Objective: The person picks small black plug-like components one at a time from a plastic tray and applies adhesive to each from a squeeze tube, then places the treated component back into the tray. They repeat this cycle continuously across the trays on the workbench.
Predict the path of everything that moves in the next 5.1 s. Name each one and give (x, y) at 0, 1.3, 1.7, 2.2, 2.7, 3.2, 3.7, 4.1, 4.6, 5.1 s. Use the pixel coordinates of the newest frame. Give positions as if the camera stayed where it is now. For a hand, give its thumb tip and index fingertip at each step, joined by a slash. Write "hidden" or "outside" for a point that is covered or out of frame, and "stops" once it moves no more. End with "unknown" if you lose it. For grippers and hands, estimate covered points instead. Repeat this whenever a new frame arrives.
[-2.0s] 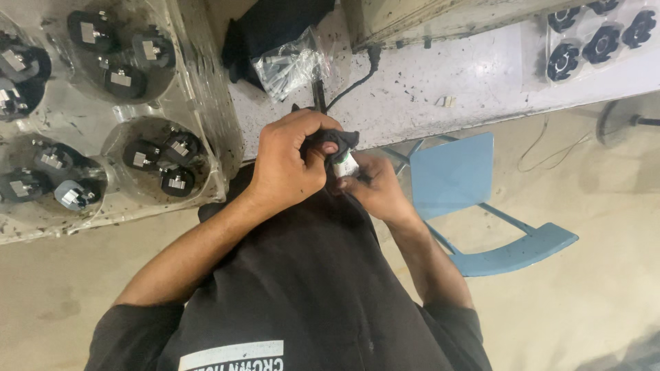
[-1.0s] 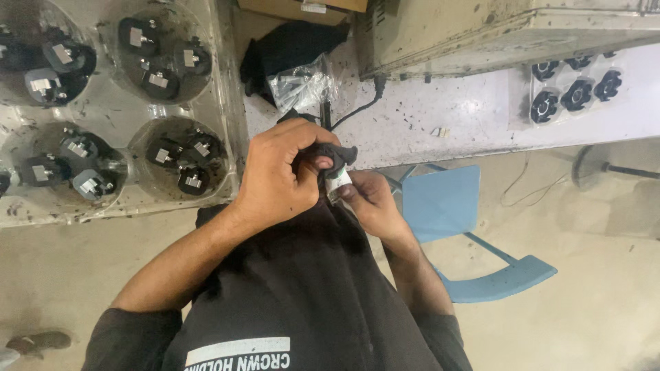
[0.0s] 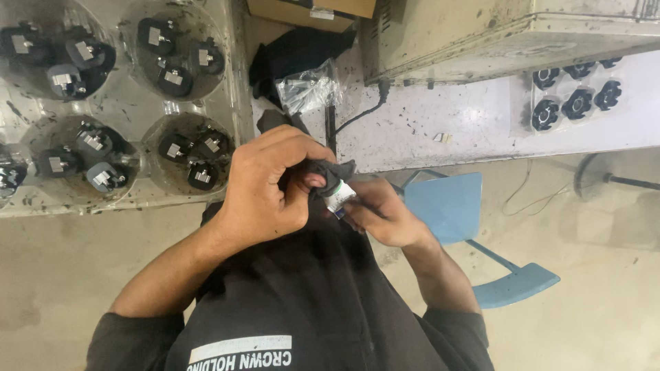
white and blue adhesive tube: (339, 196) (338, 215) (330, 215) (339, 218) (346, 227) (352, 206) (368, 195) (373, 183) (387, 167) (410, 161)
dark wiping cloth: (328, 174) (317, 173) (308, 172) (318, 176) (324, 182) (323, 180) (339, 179) (345, 168) (344, 177) (340, 111)
left hand: (306, 172)/(326, 160) (313, 156)/(323, 155) (303, 155)/(316, 154) (315, 161)/(328, 160) (324, 169)/(334, 167) (309, 173)/(314, 167) (330, 177)/(338, 168) (326, 165)/(344, 155) (337, 151)/(348, 149) (359, 135)/(348, 78)
right hand: (348, 208)/(332, 211) (349, 249)/(373, 233) (506, 287)/(443, 136) (350, 235)/(343, 244) (347, 283)/(340, 248) (343, 233)/(348, 190) (353, 193)/(375, 179) (364, 186)/(378, 169) (386, 174)/(388, 156) (423, 168)/(416, 151)

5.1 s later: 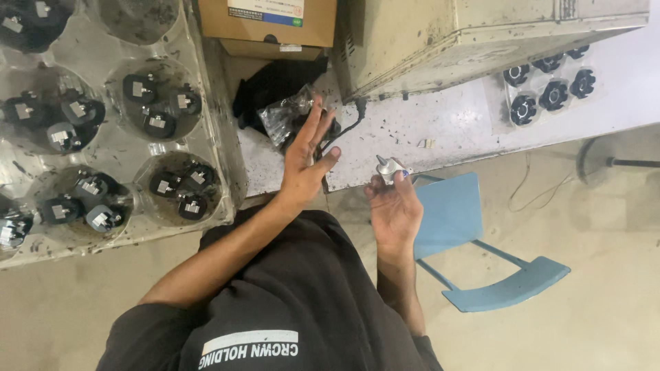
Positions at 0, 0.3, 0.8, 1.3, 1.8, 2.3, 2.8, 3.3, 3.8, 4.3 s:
white and blue adhesive tube: (391, 170) (389, 169) (367, 152) (339, 117) (308, 136) (217, 160) (195, 159) (24, 235) outside outside
dark wiping cloth: (318, 132) (302, 125) (302, 125) (302, 125) (302, 125) hidden hidden hidden hidden hidden
left hand: (338, 152)/(320, 101) (320, 174)/(326, 120) (282, 209)/(276, 208) (37, 205)/outside outside outside outside outside outside outside
right hand: (403, 175)/(395, 160) (402, 173)/(391, 161) (382, 154)/(369, 144) (364, 122)/(344, 116) (327, 151)/(311, 143) (223, 186)/(217, 149) (203, 184)/(202, 136) (4, 263)/(51, 222) outside outside

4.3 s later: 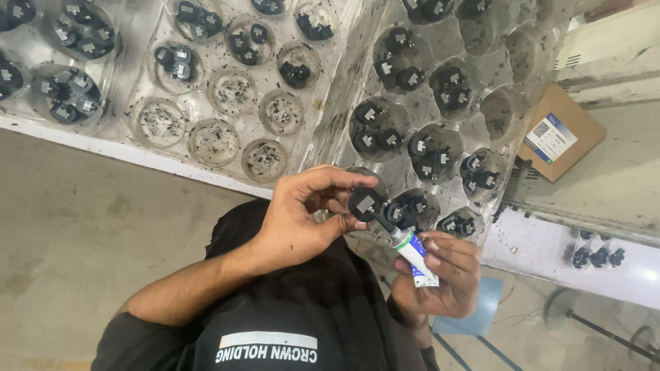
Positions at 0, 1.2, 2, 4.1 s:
white and blue adhesive tube: (415, 256) (424, 252) (417, 252) (470, 246)
left hand: (347, 216)/(370, 184) (366, 222)/(376, 184) (363, 226)/(379, 201) (191, 43)/(184, 28)
right hand: (391, 254)/(428, 257) (413, 251)/(442, 254) (402, 249)/(432, 253) (463, 250)/(483, 247)

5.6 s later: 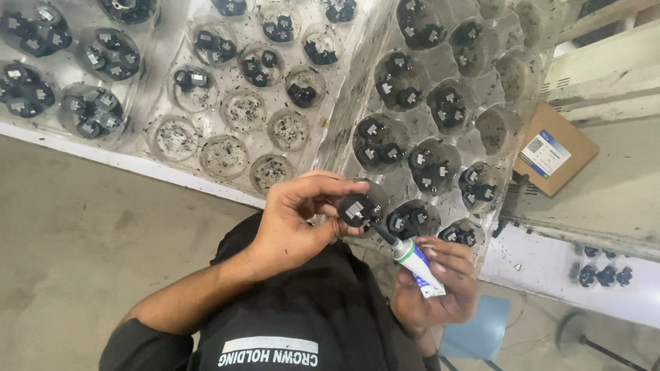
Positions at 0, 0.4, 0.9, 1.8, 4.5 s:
white and blue adhesive tube: (417, 266) (403, 266) (404, 267) (425, 268) (453, 247)
small black plug component: (356, 209) (355, 212) (355, 213) (369, 224) (484, 59)
left hand: (341, 219)/(361, 188) (344, 226)/(365, 193) (350, 230)/(365, 196) (364, 241)/(376, 205) unknown
right hand: (405, 264)/(437, 265) (384, 261)/(416, 268) (381, 262)/(414, 268) (412, 265)/(443, 269) (445, 247)/(471, 252)

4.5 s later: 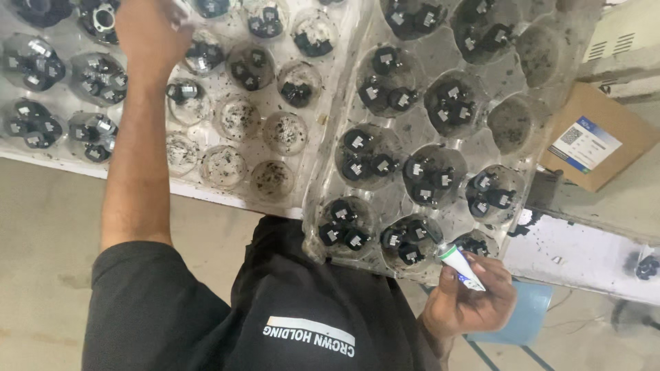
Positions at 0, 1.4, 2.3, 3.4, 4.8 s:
white and blue adhesive tube: (459, 265) (415, 300) (404, 298) (405, 291) (519, 313)
small black plug component: (190, 91) (352, 227) (360, 236) (363, 246) hidden
right hand: (449, 265)/(479, 270) (401, 300)/(438, 299) (401, 294)/(417, 302) (391, 286)/(422, 295) (506, 314)/(539, 323)

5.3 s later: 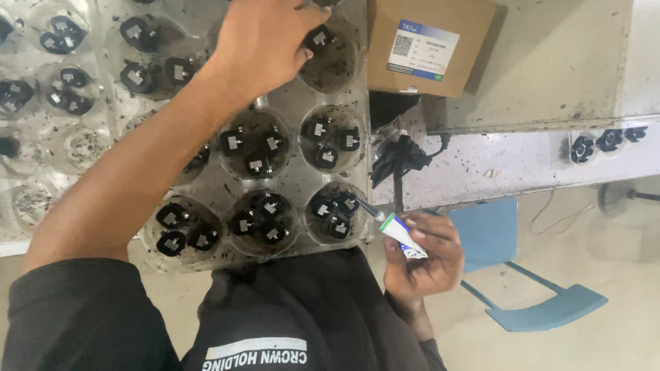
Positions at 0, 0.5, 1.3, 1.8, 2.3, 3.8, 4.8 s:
white and blue adhesive tube: (400, 234) (365, 223) (282, 252) (256, 266) (237, 293) (220, 289) (236, 279)
small black plug component: (8, 147) (8, 147) (7, 153) (94, 217) (135, 258) (162, 241) (179, 252)
left hand: (298, 54)/(308, 21) outside (25, 155)/(8, 147) (139, 224)/(113, 199) (172, 259)/(150, 224) (188, 254)/(177, 213) (183, 267)/(202, 226)
right hand: (389, 237)/(419, 236) (353, 228)/(385, 221) (273, 259)/(302, 250) (244, 288)/(280, 261) (221, 299)/(254, 291) (211, 294)/(235, 288) (226, 274)/(252, 281)

